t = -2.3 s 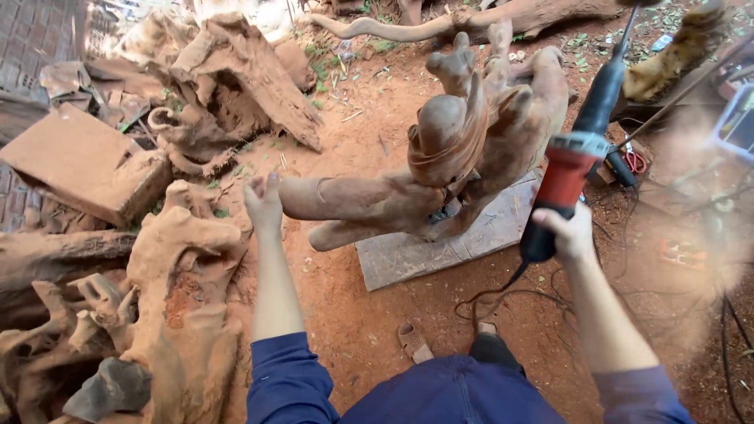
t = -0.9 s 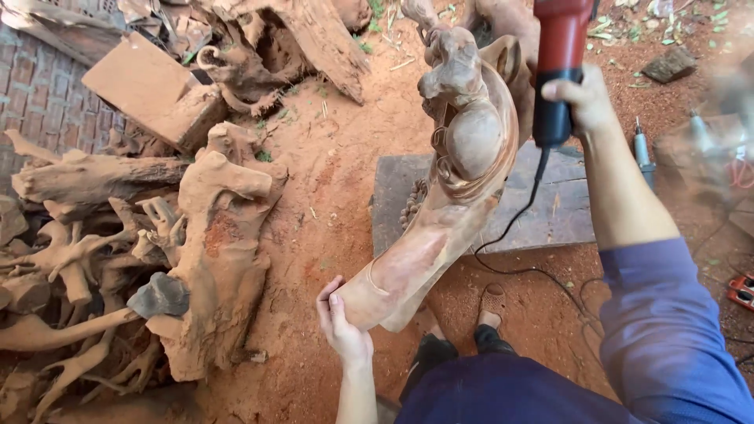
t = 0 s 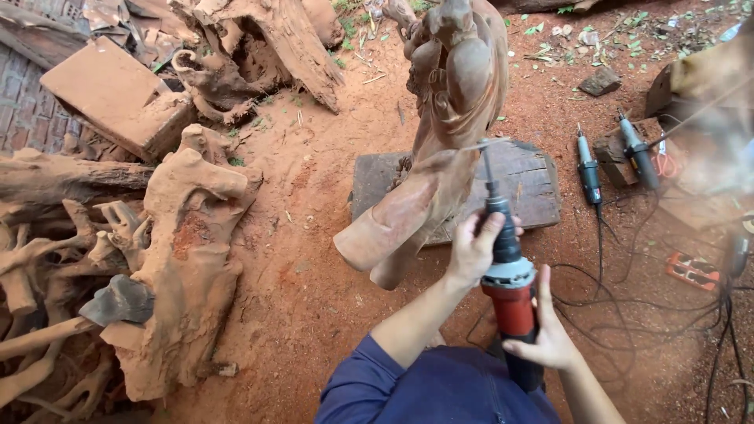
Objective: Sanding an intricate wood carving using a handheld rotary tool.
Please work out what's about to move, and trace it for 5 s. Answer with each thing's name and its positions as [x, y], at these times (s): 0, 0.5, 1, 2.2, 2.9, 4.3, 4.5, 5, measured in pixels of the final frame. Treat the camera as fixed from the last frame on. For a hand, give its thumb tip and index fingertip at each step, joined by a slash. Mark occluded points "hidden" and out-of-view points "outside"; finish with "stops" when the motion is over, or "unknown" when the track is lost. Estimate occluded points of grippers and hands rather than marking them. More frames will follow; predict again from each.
red and black rotary grinder: [510, 289] [531, 234] [529, 232] [528, 224] [531, 232] [528, 235] [525, 235] [530, 225]
left hand: [502, 215]/[511, 214] [512, 169]/[498, 174] [510, 170]/[498, 170] [507, 172]/[492, 174] [498, 177]/[489, 178] [503, 180]/[493, 182] [500, 180]/[491, 181] [491, 172]/[486, 173]
right hand: [504, 340]/[548, 265] [529, 257]/[530, 198] [524, 253]/[524, 197] [527, 247]/[522, 193] [531, 255]/[522, 198] [529, 260]/[525, 205] [527, 260]/[521, 205] [536, 254]/[525, 196]

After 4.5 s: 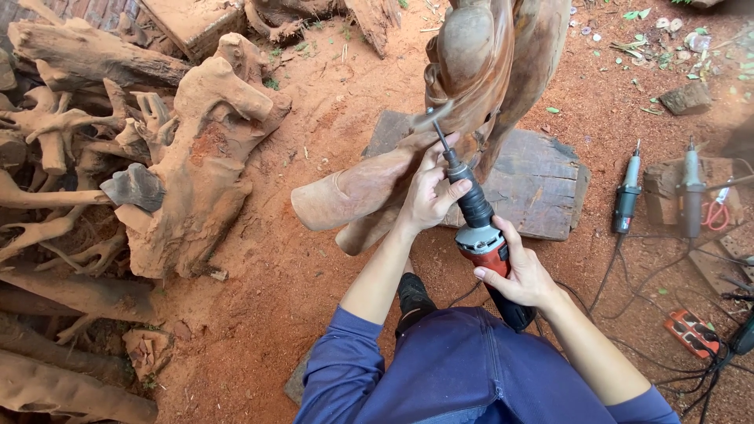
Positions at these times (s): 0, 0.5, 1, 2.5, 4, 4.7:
red and black rotary grinder: [483, 247] [488, 240] [450, 232] [434, 227] [674, 65] [700, 24]
left hand: [470, 182]/[465, 181] [462, 171]/[462, 170] [437, 155]/[449, 148] [432, 134]/[450, 106] outside outside
right hand: [480, 272]/[497, 215] [486, 270]/[500, 207] [446, 264]/[474, 200] [417, 265]/[463, 193] unknown

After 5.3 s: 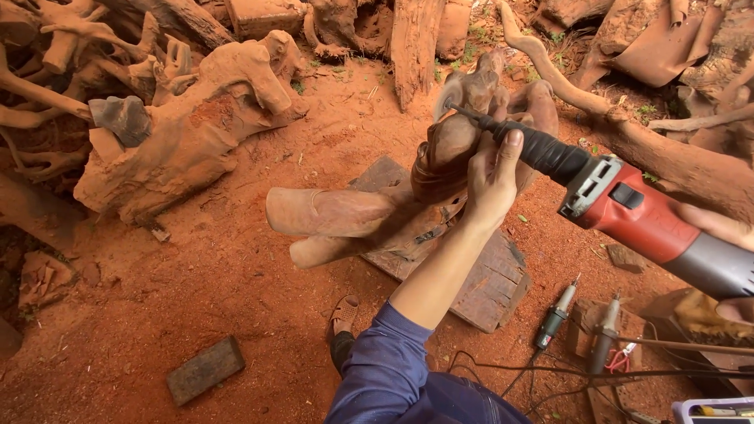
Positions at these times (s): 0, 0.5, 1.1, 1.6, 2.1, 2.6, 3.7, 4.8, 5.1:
red and black rotary grinder: [613, 198] [589, 234] [556, 235] [477, 248] [389, 227] [375, 259] [363, 277] [400, 318] [416, 312]
left hand: [520, 122]/[532, 136] [517, 150]/[510, 110] [508, 139]/[524, 143] [473, 148]/[478, 164] [422, 135]/[420, 155] [403, 172]/[418, 189] [382, 189]/[408, 191] [408, 240]/[418, 231] [417, 237]/[425, 236]

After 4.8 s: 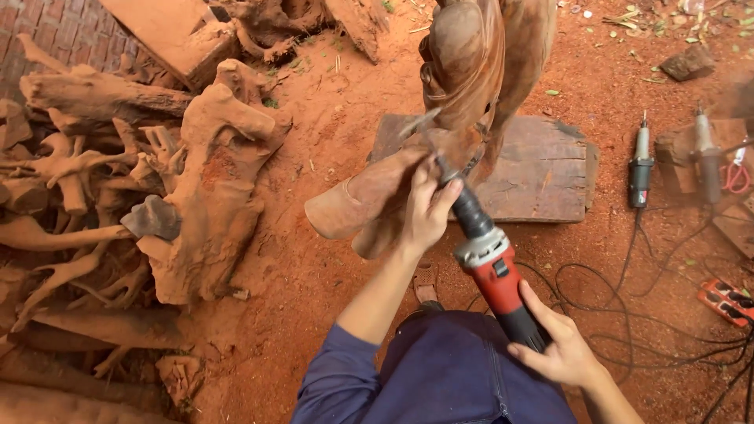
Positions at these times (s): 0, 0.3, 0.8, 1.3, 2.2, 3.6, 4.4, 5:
red and black rotary grinder: [489, 261] [502, 248] [516, 248] [502, 252] [458, 265] [499, 239] [480, 232] [501, 243]
left hand: [456, 185]/[460, 169] [463, 176]/[470, 170] [471, 181]/[477, 178] [449, 190]/[456, 184] [462, 196]/[459, 190] [454, 172]/[456, 154] [428, 155]/[450, 139] [435, 165]/[463, 160]
right hand: [510, 348]/[525, 284] [529, 335]/[539, 272] [556, 335]/[558, 265] [556, 343]/[546, 267] [454, 334]/[481, 284] [541, 316]/[536, 251] [517, 335]/[538, 263] [543, 343]/[561, 275]

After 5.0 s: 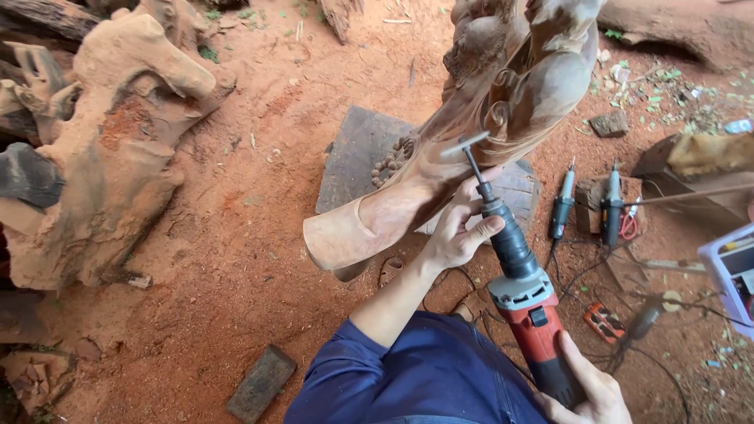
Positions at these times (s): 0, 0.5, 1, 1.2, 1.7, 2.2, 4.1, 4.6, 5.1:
red and black rotary grinder: [525, 304] [499, 295] [501, 303] [522, 307] [536, 288] [554, 284] [675, 134] [678, 149] [663, 156]
left hand: [497, 224]/[509, 215] [528, 229]/[507, 223] [512, 240]/[495, 224] [517, 249]/[505, 234] [496, 231]/[482, 221] [519, 226]/[505, 204] [550, 159]/[557, 141] [555, 170]/[553, 141] [565, 178]/[561, 144]
right hand: [536, 396]/[561, 332] [486, 364]/[505, 303] [496, 368]/[506, 309] [531, 368]/[532, 306] [575, 356]/[556, 278] [584, 357]/[576, 279] unknown

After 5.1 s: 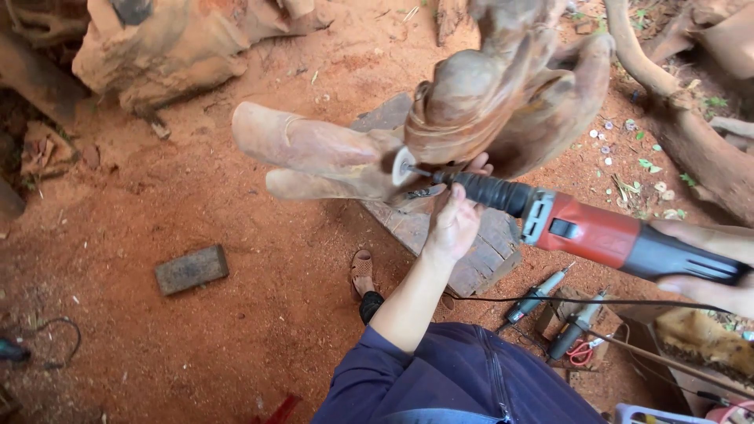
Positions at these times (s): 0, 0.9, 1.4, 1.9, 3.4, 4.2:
red and black rotary grinder: [554, 221] [592, 272] [589, 274] [575, 322] [397, 248] [385, 239]
carved wooden root sculpture: [459, 124] [495, 130] [479, 123] [447, 88] [435, 116] [435, 116]
left hand: [460, 187]/[478, 162] [549, 42]/outside [517, 65]/outside [464, 27]/outside [433, 186]/[434, 187] [427, 183]/[427, 177]
right hand: [666, 288]/[656, 219] [577, 345]/[551, 302] [558, 336]/[544, 298] [520, 358]/[524, 323] [359, 296]/[428, 260] [344, 280]/[408, 245]

